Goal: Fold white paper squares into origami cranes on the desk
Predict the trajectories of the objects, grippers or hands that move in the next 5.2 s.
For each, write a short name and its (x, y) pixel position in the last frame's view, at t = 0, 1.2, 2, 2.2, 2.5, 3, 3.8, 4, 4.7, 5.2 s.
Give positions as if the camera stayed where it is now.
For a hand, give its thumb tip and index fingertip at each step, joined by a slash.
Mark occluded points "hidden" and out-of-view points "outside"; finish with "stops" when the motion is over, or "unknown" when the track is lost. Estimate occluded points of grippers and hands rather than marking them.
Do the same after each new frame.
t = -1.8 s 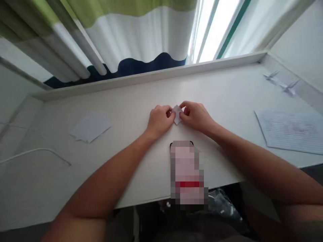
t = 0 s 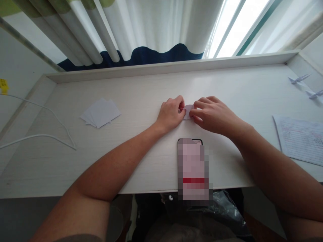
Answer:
small folded white origami paper: (188, 112) (191, 111) (195, 110) (194, 111) (195, 112) (195, 114) (197, 113) (197, 114) (195, 114) (198, 115)
left hand: (182, 110)/(183, 109) (186, 110)/(186, 111) (189, 112)/(193, 113) (188, 113)/(192, 114) (188, 113)/(191, 115) (191, 116)/(193, 117) (192, 116)/(191, 118) (191, 116)/(191, 119) (192, 115)/(196, 109) (191, 115)/(197, 114)
right hand: (194, 116)/(192, 120) (195, 110)/(193, 110) (201, 106)/(197, 108) (200, 111)/(193, 114) (202, 116)/(195, 117) (202, 115)/(195, 119) (204, 117)/(200, 118) (204, 117)/(200, 120) (202, 115)/(201, 117) (201, 108)/(197, 111)

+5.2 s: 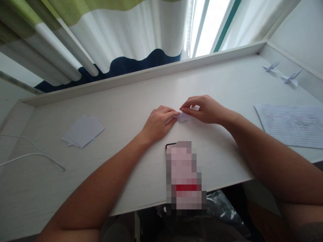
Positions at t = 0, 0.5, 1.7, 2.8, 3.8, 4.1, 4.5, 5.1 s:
left hand: (176, 119)/(181, 116) (177, 119)/(181, 117) (177, 118)/(179, 120) (177, 120)/(183, 117) (182, 125)/(187, 122) (182, 126)/(188, 123) (178, 120)/(181, 117) (178, 118)/(178, 117)
right hand: (182, 110)/(180, 114) (184, 117)/(182, 116) (191, 122)/(193, 123) (187, 116)/(187, 116) (188, 112)/(188, 113) (190, 107)/(190, 111) (185, 114)/(185, 116) (181, 116)/(182, 117)

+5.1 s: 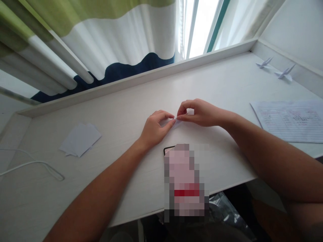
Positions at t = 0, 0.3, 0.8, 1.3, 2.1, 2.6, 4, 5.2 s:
small folded white origami paper: (176, 122) (174, 120) (173, 121) (173, 121) (171, 114) (174, 115) (172, 117) (171, 116)
left hand: (174, 120)/(175, 119) (176, 119)/(175, 118) (176, 119)/(174, 117) (175, 117)/(173, 119) (171, 111)/(165, 107) (179, 112)/(176, 117) (175, 122)/(176, 116) (173, 114)/(175, 115)
right hand: (177, 118)/(179, 119) (175, 118)/(177, 119) (175, 117)/(176, 118) (176, 116)/(177, 118) (174, 116)/(176, 114) stops

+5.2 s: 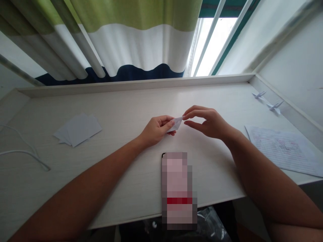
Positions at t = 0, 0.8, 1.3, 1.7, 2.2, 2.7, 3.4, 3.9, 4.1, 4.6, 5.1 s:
small folded white origami paper: (176, 124) (178, 127) (178, 127) (179, 128) (179, 129) (180, 130) (178, 127) (177, 129) (177, 130) (177, 127) (177, 127)
left hand: (178, 122)/(179, 123) (179, 126)/(181, 125) (179, 126)/(181, 125) (180, 126)/(181, 126) (180, 128)/(182, 128) (180, 130)/(183, 129) (182, 129)/(183, 124) (181, 130)/(181, 130) (183, 130)/(182, 130) (182, 129)/(180, 127) (184, 129)/(181, 127)
right hand: (185, 124)/(182, 123) (186, 125)/(184, 128) (187, 127)/(183, 129) (185, 128)/(183, 128) (186, 128)/(186, 130) (186, 130)/(187, 130) (185, 128)/(185, 124) (186, 118)/(184, 120) (181, 126)/(183, 129) (186, 115)/(184, 121) (186, 126)/(182, 124)

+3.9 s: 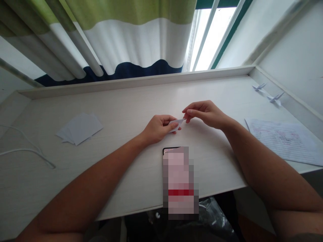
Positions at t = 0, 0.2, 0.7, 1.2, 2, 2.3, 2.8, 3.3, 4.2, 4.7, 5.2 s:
small folded white origami paper: (177, 124) (176, 125) (176, 122) (176, 122) (178, 124) (178, 125) (178, 114) (175, 119) (177, 114) (174, 112) (173, 112)
left hand: (181, 124)/(181, 125) (182, 124)/(182, 125) (182, 124)/(180, 122) (184, 123)/(181, 122) (184, 126)/(181, 124) (184, 127)/(181, 125) (181, 114)/(178, 118) (183, 118)/(180, 124) (175, 109)/(178, 118) (174, 111)/(172, 109) (177, 115)/(174, 110)
right hand: (185, 113)/(183, 115) (180, 121)/(183, 124) (185, 110)/(184, 115) (185, 120)/(182, 118) (184, 119)/(185, 122) (180, 122)/(183, 126) (183, 112)/(186, 117) (176, 114)/(180, 121) (180, 112)/(180, 115) (181, 114)/(175, 112) (177, 115)/(175, 116)

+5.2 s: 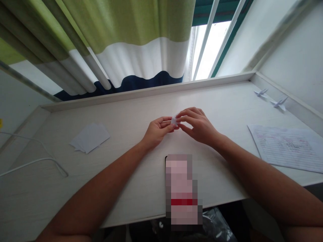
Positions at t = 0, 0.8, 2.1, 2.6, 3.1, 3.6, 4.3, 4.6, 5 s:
small folded white origami paper: (174, 122) (176, 129) (173, 128) (174, 128) (175, 131) stops
left hand: (178, 125)/(175, 119) (174, 130)/(175, 129) (173, 130)/(173, 126) (175, 131)/(174, 124) (175, 132)/(175, 125) (173, 129)/(174, 130) (174, 131)/(174, 131) (174, 130)/(176, 130) (168, 128)/(175, 130)
right hand: (178, 124)/(176, 125) (180, 128)/(177, 129) (177, 129)/(173, 123) (177, 127)/(173, 125) (179, 128)/(176, 127) (180, 129)/(178, 131) (181, 128)/(179, 131) (180, 126)/(177, 126) (179, 128)/(176, 130)

